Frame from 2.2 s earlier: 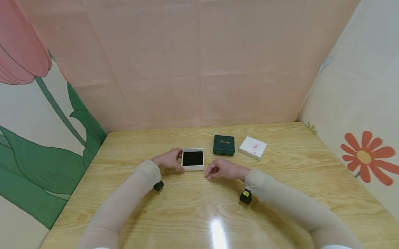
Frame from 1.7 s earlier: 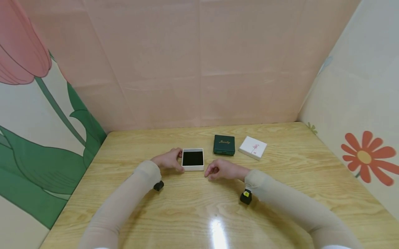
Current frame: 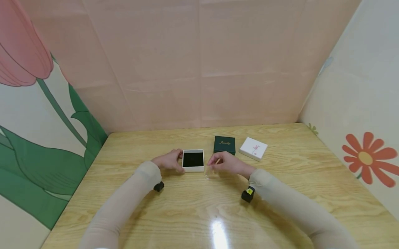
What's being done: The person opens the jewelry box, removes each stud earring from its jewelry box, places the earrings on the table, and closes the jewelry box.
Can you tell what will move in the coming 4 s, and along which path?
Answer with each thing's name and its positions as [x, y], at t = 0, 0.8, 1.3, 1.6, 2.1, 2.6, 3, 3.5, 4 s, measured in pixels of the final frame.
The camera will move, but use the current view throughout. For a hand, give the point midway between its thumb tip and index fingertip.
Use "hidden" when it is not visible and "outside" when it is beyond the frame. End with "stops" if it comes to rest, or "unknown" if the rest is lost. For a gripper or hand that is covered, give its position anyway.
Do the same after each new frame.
white jewelry box base with black insert: [193, 160] [193, 160] [194, 161] [193, 157] [198, 140] [202, 139] [202, 144] stops
left hand: [193, 164] [193, 164] [193, 163] [192, 157] [195, 142] [199, 141] [200, 145] stops
right hand: [217, 167] [219, 163] [221, 165] [221, 165] [220, 167] [221, 167] [221, 167] [223, 164] [244, 135]

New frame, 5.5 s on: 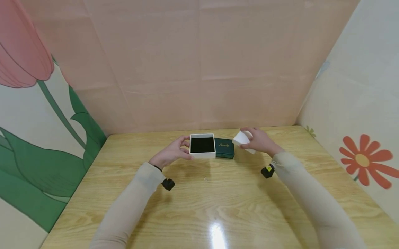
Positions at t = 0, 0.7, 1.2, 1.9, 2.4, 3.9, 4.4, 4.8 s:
white jewelry box base with black insert: [203, 146] [203, 148] [204, 154] [205, 156] [205, 157] [203, 152] [199, 148] [195, 151]
white box lid with pink print: [244, 141] [212, 131] [203, 137] [202, 142] [203, 145] [202, 140] [198, 136] [194, 141]
right hand: [248, 138] [214, 132] [203, 140] [203, 146] [203, 147] [207, 142] [202, 139] [199, 143]

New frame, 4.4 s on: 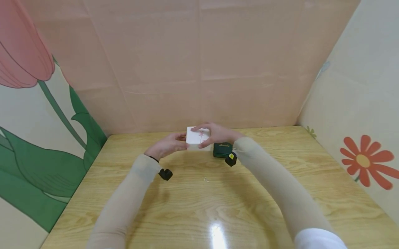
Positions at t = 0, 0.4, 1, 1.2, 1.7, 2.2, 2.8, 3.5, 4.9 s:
white jewelry box base with black insert: [199, 148] [195, 151] [192, 162] [192, 163] [192, 164] [191, 164] [191, 164] [191, 164] hidden
white box lid with pink print: [198, 136] [193, 141] [191, 152] stops
left hand: [197, 140] [195, 142] [193, 153] [194, 154] [194, 154] [194, 154] [189, 143] [209, 137] [229, 146]
right hand: [202, 139] [199, 143] [195, 153] [195, 154] [195, 155] [195, 155] [200, 138] [221, 133] [229, 148]

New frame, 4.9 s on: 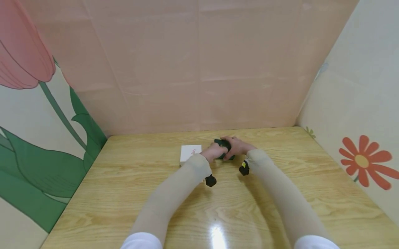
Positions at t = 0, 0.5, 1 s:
dark green jewelry box base: [224, 156] [225, 151] [221, 145]
dark green box lid with gold lettering: [223, 145] [224, 141] [221, 133]
left hand: [229, 146] [223, 145] [216, 139]
right hand: [229, 148] [230, 142] [227, 136]

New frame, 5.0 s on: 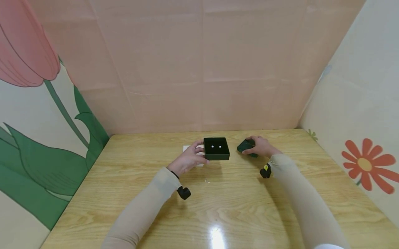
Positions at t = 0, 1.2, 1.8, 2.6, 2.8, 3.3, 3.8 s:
dark green jewelry box base: [216, 149] [216, 148] [219, 149] [233, 171] stops
left hand: [215, 151] [215, 151] [218, 152] [232, 171] stops

